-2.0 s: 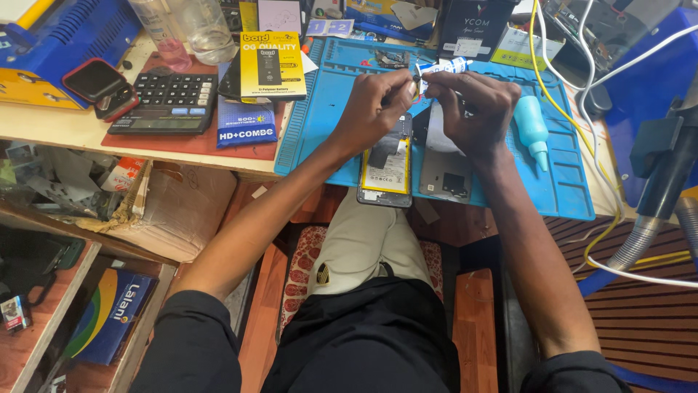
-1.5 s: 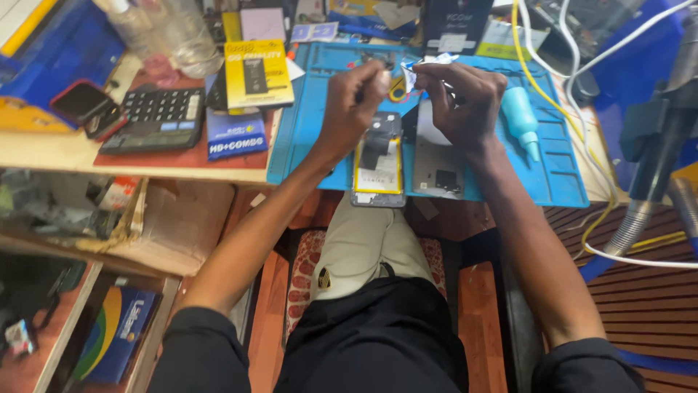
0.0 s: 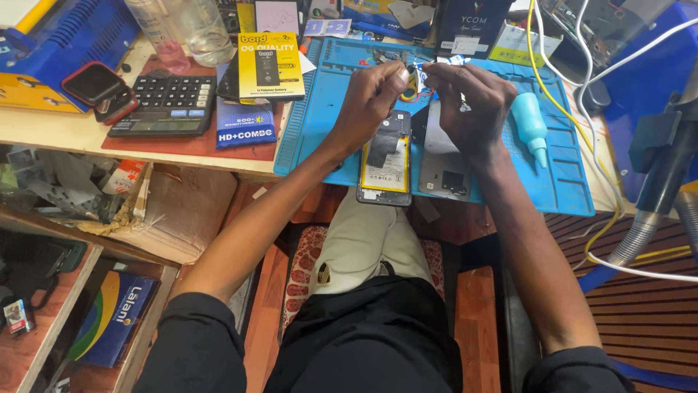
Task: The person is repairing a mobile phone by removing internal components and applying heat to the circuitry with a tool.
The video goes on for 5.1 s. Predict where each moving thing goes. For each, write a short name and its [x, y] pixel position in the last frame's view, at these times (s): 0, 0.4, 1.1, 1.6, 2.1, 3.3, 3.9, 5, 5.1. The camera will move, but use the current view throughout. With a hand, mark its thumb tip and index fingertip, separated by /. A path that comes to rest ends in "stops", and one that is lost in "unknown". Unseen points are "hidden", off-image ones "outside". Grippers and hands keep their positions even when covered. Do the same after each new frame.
metal tweezers: hidden hidden hidden [446, 81] [448, 73] [452, 69] [461, 72] [464, 84] [464, 84]
left hand: [405, 73]/[391, 96] [412, 86]/[404, 100] [413, 85]/[409, 98] [419, 91]/[422, 95] [402, 106]/[411, 96] [409, 94]/[412, 86] [409, 90]/[416, 68] [435, 78]/[432, 91] [436, 78]/[434, 88]
right hand: [433, 73]/[429, 65] [436, 77]/[429, 71] [432, 76]/[431, 71] [422, 83]/[423, 73] [429, 85]/[426, 82] [435, 82]/[433, 89] [428, 85]/[429, 73] [453, 69]/[447, 75] [452, 73]/[447, 75]

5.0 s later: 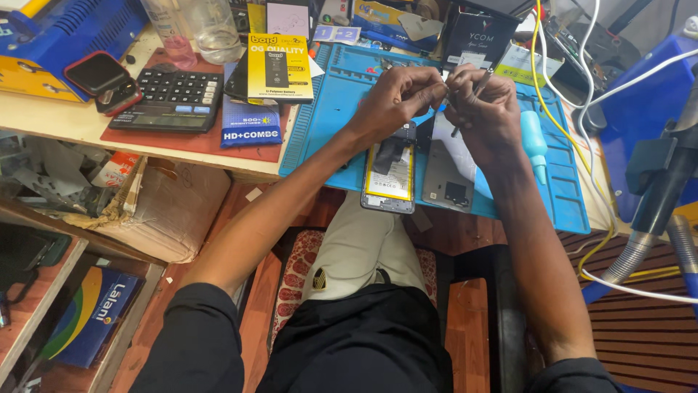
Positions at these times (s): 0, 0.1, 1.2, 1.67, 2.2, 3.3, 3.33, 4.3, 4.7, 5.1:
long dark grey bar-shaped tool: hidden hidden [349, 134] [349, 134] [349, 134] [349, 134] [349, 134] [363, 124] [358, 126] [367, 129]
metal tweezers: [472, 98] [472, 98] [499, 90] [491, 105] [551, 63] [473, 87] [471, 88] [470, 77] [471, 75] [463, 76]
left hand: [444, 91]/[439, 104] [445, 91]/[442, 101] [445, 95]/[443, 121] [448, 92]/[445, 104] [445, 81]/[445, 95] [405, 94]/[371, 80] [400, 98]/[371, 81] [417, 99]/[426, 80] stops
right hand: [462, 84]/[456, 89] [462, 87]/[456, 89] [452, 92]/[453, 88] [462, 77]/[460, 75] [509, 35]/[500, 32] [440, 76]/[442, 72] [438, 79]/[440, 75] [440, 74]/[441, 67] [436, 69]/[441, 64] [435, 73]/[437, 72]

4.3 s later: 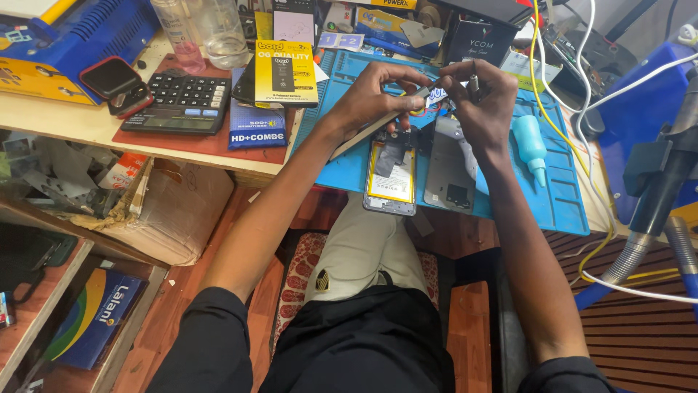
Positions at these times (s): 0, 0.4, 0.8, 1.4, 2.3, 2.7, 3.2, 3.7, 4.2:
opened phone with yellow-edged battery: [392, 170] [392, 170] [392, 170] [392, 170] [392, 170] [392, 170] [394, 188] [390, 160] [383, 138]
grey phone back cover: [450, 165] [450, 165] [450, 165] [450, 165] [450, 165] [450, 165] [450, 165] [444, 158] [453, 145]
long dark grey bar-shaped tool: [373, 127] [368, 129] [377, 132] [386, 130] [442, 90] [516, 55] [486, 53] [463, 108] [463, 88]
metal tweezers: [473, 84] [474, 82] [467, 84] [482, 78] hidden hidden hidden hidden [503, 147]
left hand: [421, 104]/[430, 86] [421, 103]/[430, 83] [425, 103]/[431, 82] [422, 86]/[431, 70] [386, 52]/[386, 46] [421, 96]/[393, 79] [424, 174]/[387, 101] [403, 143]/[383, 74] [389, 104]/[390, 88]
right hand: [444, 80]/[445, 73] [440, 76]/[445, 70] [438, 79]/[441, 79] [452, 71]/[448, 57] [428, 106]/[438, 57] [513, 54]/[503, 39] [475, 65]/[482, 69] [445, 145]/[479, 117] [456, 119]/[474, 96]

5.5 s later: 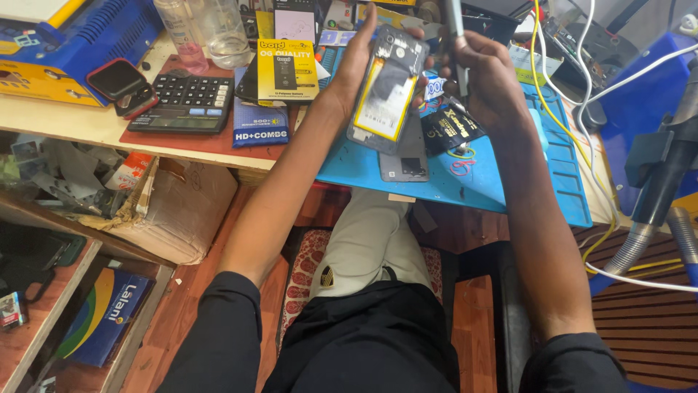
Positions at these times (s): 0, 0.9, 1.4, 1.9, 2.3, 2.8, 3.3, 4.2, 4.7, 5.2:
opened phone with yellow-edged battery: [387, 90] [384, 108] [385, 109] [386, 112] stops
long dark grey bar-shaped tool: [457, 38] [507, 33] [518, 32] [510, 35] [502, 39] [503, 37] [502, 34] [500, 36] stops
left hand: [368, 6]/[421, 35] [384, 30]/[422, 56] [386, 27]/[425, 57] [389, 30]/[422, 62] [392, 31]/[422, 68] [391, 31]/[421, 68] [390, 26]/[418, 72] stops
right hand: [459, 42]/[441, 37] [480, 39]/[497, 21] [512, 30]/[523, 12] [479, 41]/[495, 29] [466, 45]/[485, 35] [462, 46]/[492, 27] [460, 46]/[485, 29] [459, 47]/[483, 32] [459, 46]/[480, 35] [461, 46]/[484, 32]

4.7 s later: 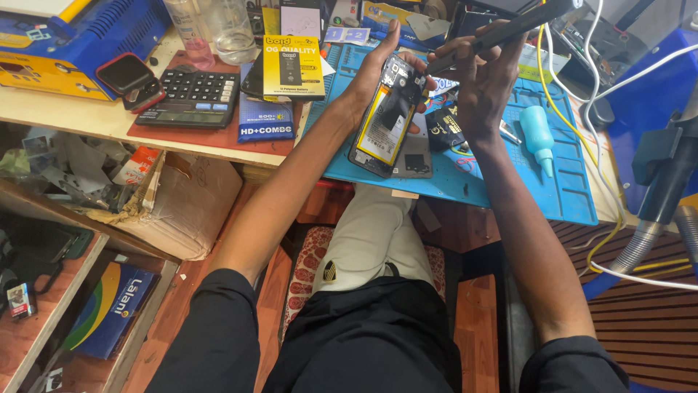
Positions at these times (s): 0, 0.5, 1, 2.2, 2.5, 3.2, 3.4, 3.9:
opened phone with yellow-edged battery: [387, 115] [386, 114] [387, 115] [388, 115] [386, 113] [381, 119] [377, 120] [372, 95]
long dark grey bar-shaped tool: [502, 35] [503, 34] [506, 34] [521, 18] [434, 53] [416, 71] [411, 68] [412, 94]
left hand: [391, 16]/[422, 71] [391, 17]/[422, 71] [391, 17]/[421, 69] [391, 21]/[425, 68] [388, 13]/[423, 60] [382, 23]/[432, 59] [378, 12]/[436, 62] [359, 12]/[389, 48]
right hand: [465, 42]/[485, 31] [466, 42]/[490, 28] [469, 42]/[490, 29] [483, 37]/[497, 27] [426, 74]/[437, 72] [419, 89]/[427, 72] [419, 92]/[426, 65] [422, 116]/[420, 101]

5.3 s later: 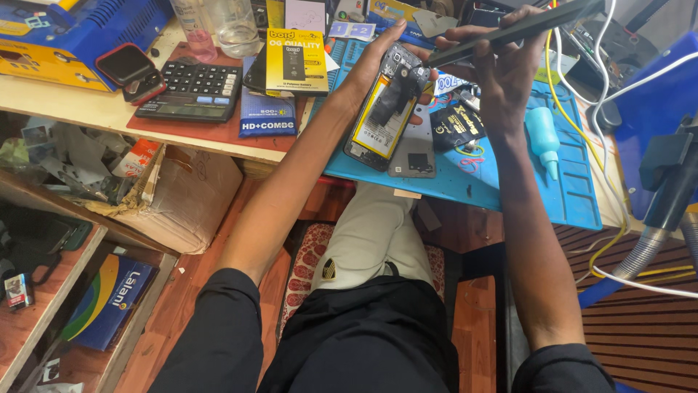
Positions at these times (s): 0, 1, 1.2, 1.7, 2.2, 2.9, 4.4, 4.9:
opened phone with yellow-edged battery: [386, 107] [388, 111] [388, 111] [389, 110] [390, 112] [391, 111] [389, 123] [387, 123]
long dark grey bar-shaped tool: [515, 32] [504, 43] [504, 43] [509, 41] [514, 42] [513, 43] [422, 80] [415, 97]
left hand: [399, 20]/[429, 56] [404, 25]/[426, 62] [404, 24]/[425, 64] [405, 23]/[428, 63] [411, 28]/[430, 63] [412, 27]/[432, 64] [410, 17]/[441, 64] [403, 22]/[445, 61]
right hand: [480, 40]/[508, 19] [466, 47]/[492, 37] [462, 48]/[491, 38] [468, 46]/[494, 36] [474, 46]/[499, 37] [472, 50]/[500, 37] [426, 94]/[428, 72] [421, 105]/[426, 82]

